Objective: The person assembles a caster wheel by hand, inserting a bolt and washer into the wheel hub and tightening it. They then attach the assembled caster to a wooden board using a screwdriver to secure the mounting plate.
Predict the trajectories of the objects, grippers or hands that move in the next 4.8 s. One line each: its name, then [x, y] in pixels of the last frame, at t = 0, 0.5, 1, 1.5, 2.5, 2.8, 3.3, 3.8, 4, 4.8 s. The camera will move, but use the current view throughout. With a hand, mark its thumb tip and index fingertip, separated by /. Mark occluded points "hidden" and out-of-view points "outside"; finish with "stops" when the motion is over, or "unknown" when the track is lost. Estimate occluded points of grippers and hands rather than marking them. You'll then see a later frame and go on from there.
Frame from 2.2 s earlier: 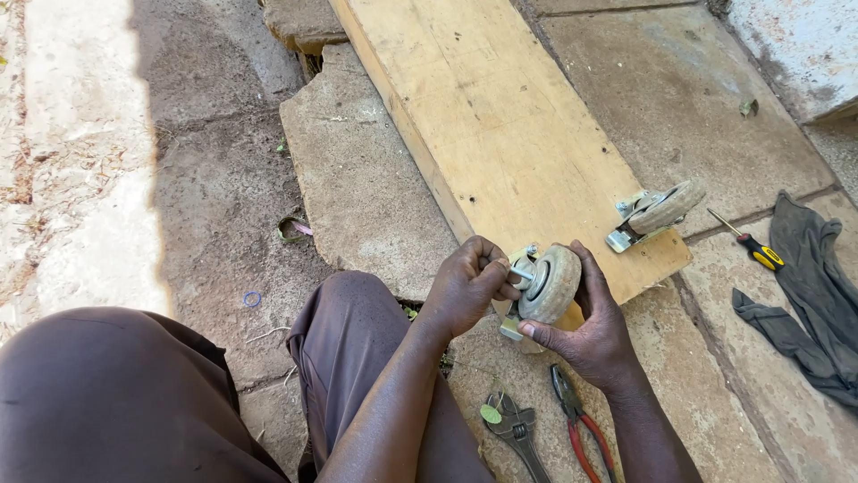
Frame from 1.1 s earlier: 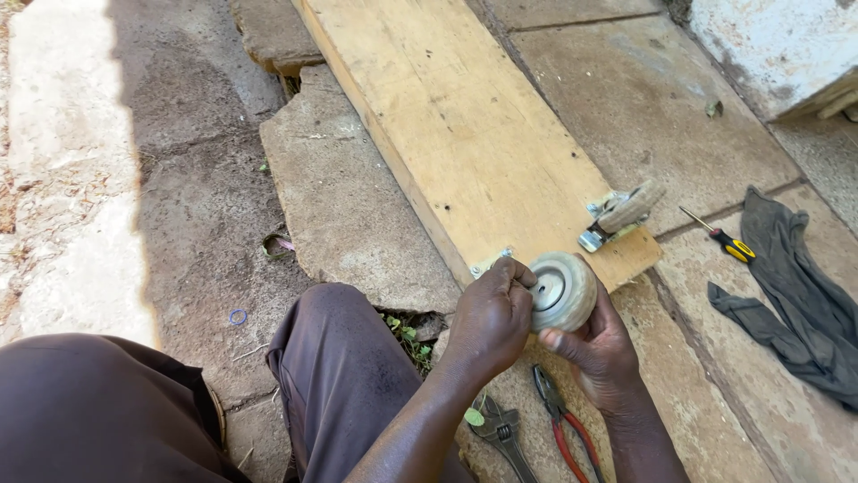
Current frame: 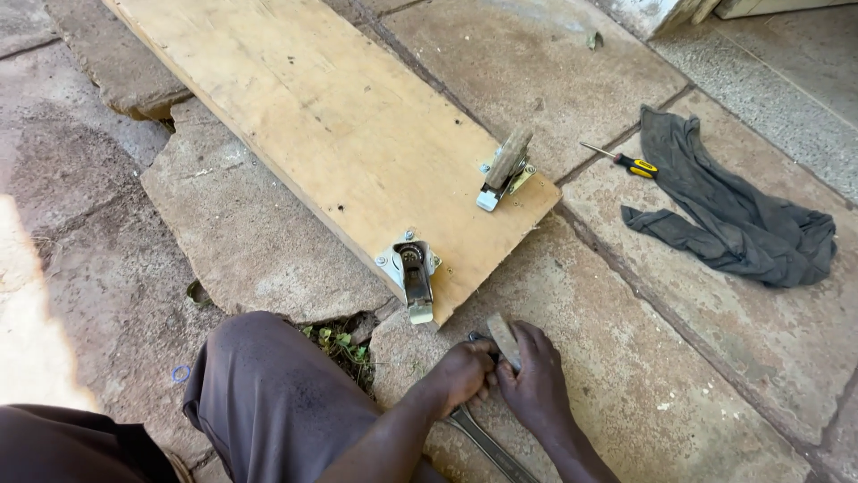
grey plastic bushing: hidden [501, 345] [506, 344] [507, 352] [514, 351] [505, 345] [504, 344] [527, 346] stops
left hand: [487, 366]/[507, 370] [497, 340]/[499, 346] [496, 337]/[490, 343] [495, 352]/[497, 340] [493, 349]/[495, 340] [491, 351]/[497, 341] [495, 353]/[500, 345] [520, 378]/[527, 351] [522, 392]/[530, 361] [514, 372]/[519, 346]
right hand: [501, 361]/[511, 320] [504, 383]/[513, 327] [549, 369]/[540, 343] [509, 366]/[518, 350] [522, 360]/[531, 342] [512, 354]/[519, 336] [503, 353]/[509, 335] [531, 359]/[531, 347] [529, 363]/[531, 350] [534, 357]/[538, 349]

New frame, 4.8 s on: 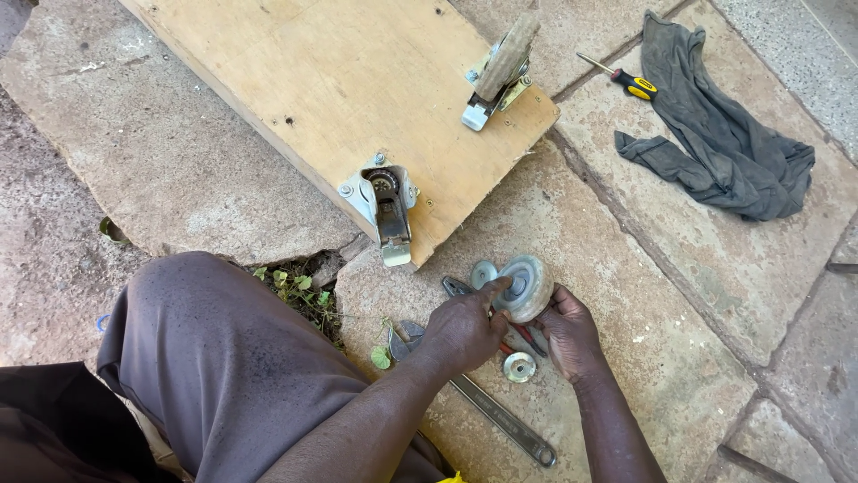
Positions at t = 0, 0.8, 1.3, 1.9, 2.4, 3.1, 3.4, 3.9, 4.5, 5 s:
grey caster wheel: [523, 287] [524, 286] [516, 287] [535, 298] [532, 301] [528, 307] stops
grey plastic bushing: [517, 284] [516, 284] [488, 275] [493, 272] [512, 277] [520, 280] [521, 276] [513, 269] [500, 268] [503, 255]
small metal axle sleeve: hidden hidden hidden hidden hidden hidden [521, 276] hidden hidden [540, 270]
left hand: [502, 313]/[506, 284] [513, 320]/[499, 298] [503, 313]/[486, 301] [484, 281]/[479, 260] [510, 291]/[502, 272] [507, 298]/[504, 284] [504, 261]/[510, 287] [504, 258]/[491, 267] [513, 276]/[504, 254] [495, 257]/[503, 238]
right hand: [522, 295]/[526, 286] [536, 290]/[530, 279] [520, 284]/[517, 281] [570, 314]/[558, 300] [521, 279]/[514, 259] [519, 290]/[528, 258] [506, 291]/[527, 256] [519, 283]/[520, 257] [516, 285]/[514, 270] [550, 284]/[556, 268]

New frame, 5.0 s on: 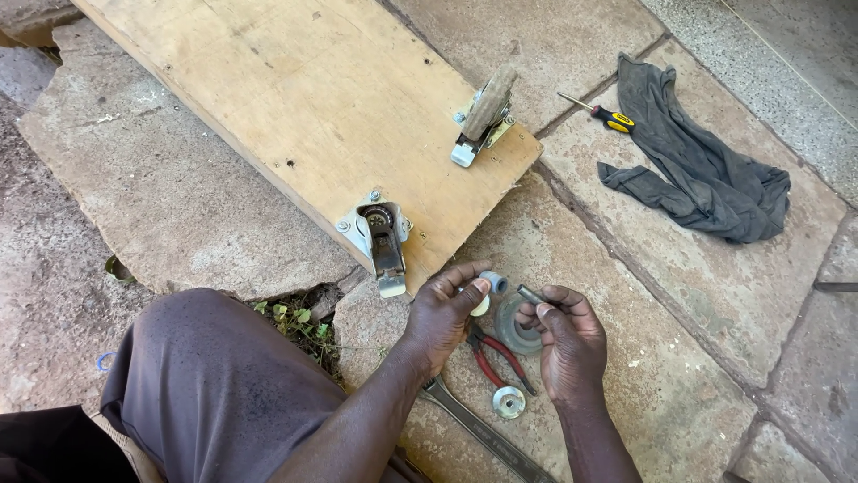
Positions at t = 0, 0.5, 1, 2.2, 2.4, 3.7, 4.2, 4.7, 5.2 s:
grey caster wheel: [517, 326] [517, 326] [517, 326] [530, 320] [529, 314] [544, 301] [538, 294] [509, 297] [495, 309]
grey plastic bushing: [493, 282] [492, 282] [493, 287] [485, 316] [488, 313] [504, 292] [499, 290] [499, 298] [504, 290]
small metal axle sleeve: [531, 295] [534, 298] [611, 288] hidden hidden hidden hidden hidden hidden
left hand: [487, 284]/[494, 265] [480, 281]/[497, 270] [483, 275]/[492, 275] [489, 289]/[492, 315] [503, 299]/[494, 306] [495, 296]/[510, 277] [499, 296]/[508, 275] [506, 311]/[493, 291] [486, 313]/[487, 306]
right hand: [541, 309]/[545, 293] [552, 303]/[541, 278] [629, 275]/[600, 275] [539, 310]/[553, 296] [544, 307]/[556, 292] [563, 303]/[574, 292] [569, 294]/[576, 287] [531, 302]/[540, 292] [511, 310]/[517, 300]

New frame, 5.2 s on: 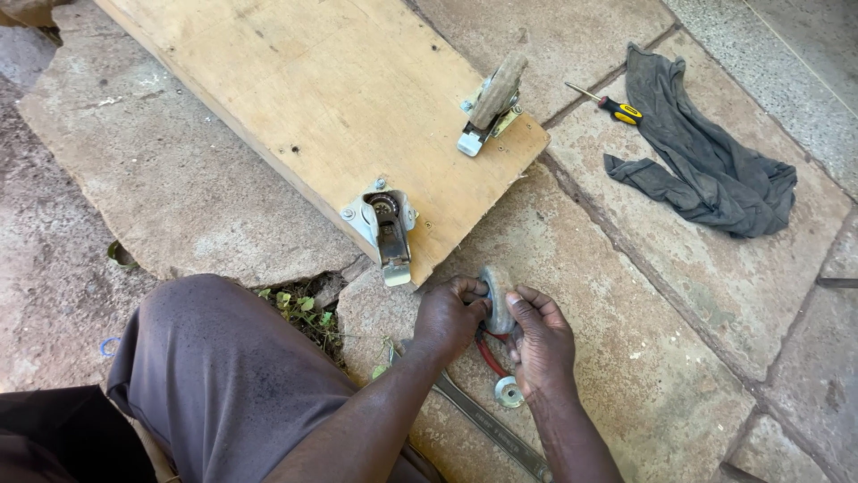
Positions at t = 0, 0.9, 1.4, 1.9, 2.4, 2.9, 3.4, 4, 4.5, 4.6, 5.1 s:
grey caster wheel: [497, 299] [483, 287] [473, 290] [479, 289] [476, 296] [476, 294] [473, 295] [473, 294] [481, 293] [482, 294] [491, 291]
grey plastic bushing: [508, 280] [518, 265] [518, 265] [533, 267] [500, 292] hidden hidden [486, 291] [495, 291] [500, 294] [511, 290]
small metal axle sleeve: hidden [527, 308] [541, 285] [535, 289] [529, 293] [522, 298] [496, 284] [501, 291] [506, 292] [503, 296] hidden
left hand: [487, 304]/[488, 297] [462, 278]/[477, 295] [481, 279]/[470, 296] [467, 259]/[473, 295] [486, 273]/[481, 296] [477, 287]/[471, 296] [480, 289]/[470, 296] [478, 287]/[470, 294] [483, 282]/[484, 295] [488, 285]/[487, 300] [483, 299]/[491, 291]
right hand: [512, 300]/[518, 291] [524, 322]/[517, 285] [538, 274]/[527, 262] [506, 283]/[510, 264] [484, 310]/[479, 281] [527, 305]/[513, 277] [501, 290]/[506, 273] [507, 299]/[511, 289] [511, 298]/[515, 289] [501, 300]/[505, 292] [508, 294]/[505, 282]

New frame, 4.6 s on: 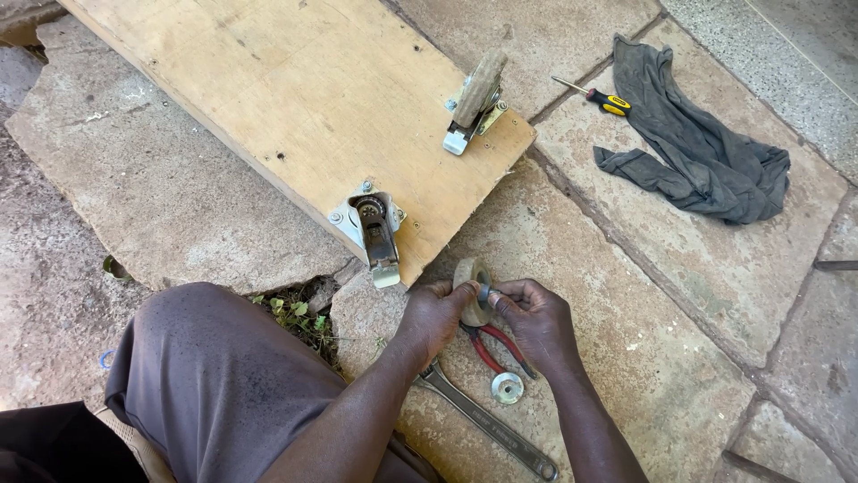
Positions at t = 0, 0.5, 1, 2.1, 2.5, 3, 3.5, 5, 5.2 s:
grey caster wheel: [472, 291] [480, 288] [501, 286] [494, 293] [496, 297] [499, 294] [511, 303] [511, 293] [506, 293]
steel axle bolt: hidden hidden hidden hidden hidden hidden [460, 300] [477, 285] [473, 285]
grey plastic bushing: [483, 291] [494, 286] [491, 285] [478, 304] [478, 303] [482, 301] [498, 305] [481, 290] [474, 286]
left hand: [477, 282]/[478, 297] [471, 296]/[481, 288] [480, 320]/[486, 288] [476, 308]/[473, 293] [474, 304]/[477, 290] [476, 303]/[475, 297] [460, 300]/[467, 278] [490, 296]/[483, 276] [487, 293]/[481, 272]
right hand: [491, 296]/[495, 289] [498, 290]/[495, 279] [505, 298]/[505, 289] [490, 324]/[492, 311] [479, 326]/[493, 310] [481, 316]/[494, 302] [509, 308]/[505, 298] [500, 298]/[500, 287] [503, 298]/[498, 284]

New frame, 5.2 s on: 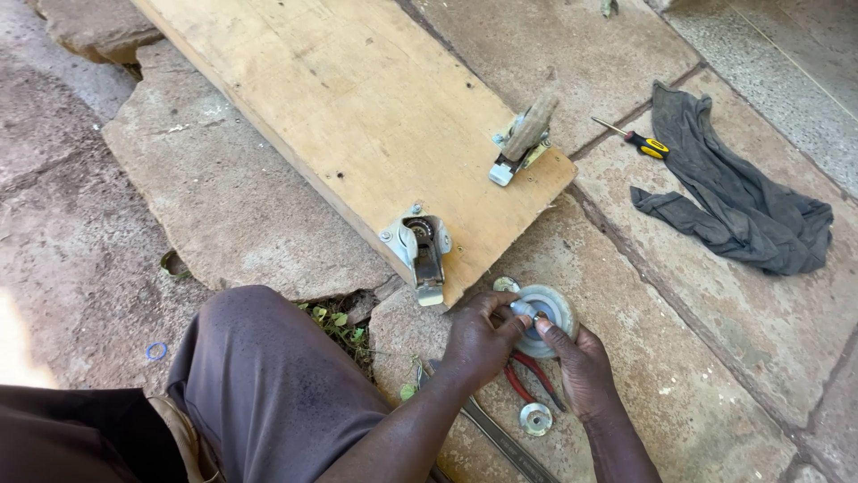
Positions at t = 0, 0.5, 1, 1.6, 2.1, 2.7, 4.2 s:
grey caster wheel: [543, 321] [540, 322] [537, 318] [551, 319] [540, 317] [524, 318] [541, 326]
left hand: [527, 319]/[520, 299] [526, 331]/[512, 303] [518, 321]/[504, 301] [514, 323]/[504, 303] [512, 326]/[501, 311] [514, 327]/[507, 307] [523, 331]/[519, 311]
right hand: [541, 326]/[535, 312] [534, 328]/[531, 316] [529, 324]/[527, 317] [560, 325]/[581, 311] [556, 322]/[565, 311] [546, 330]/[542, 316] [552, 340]/[547, 317]

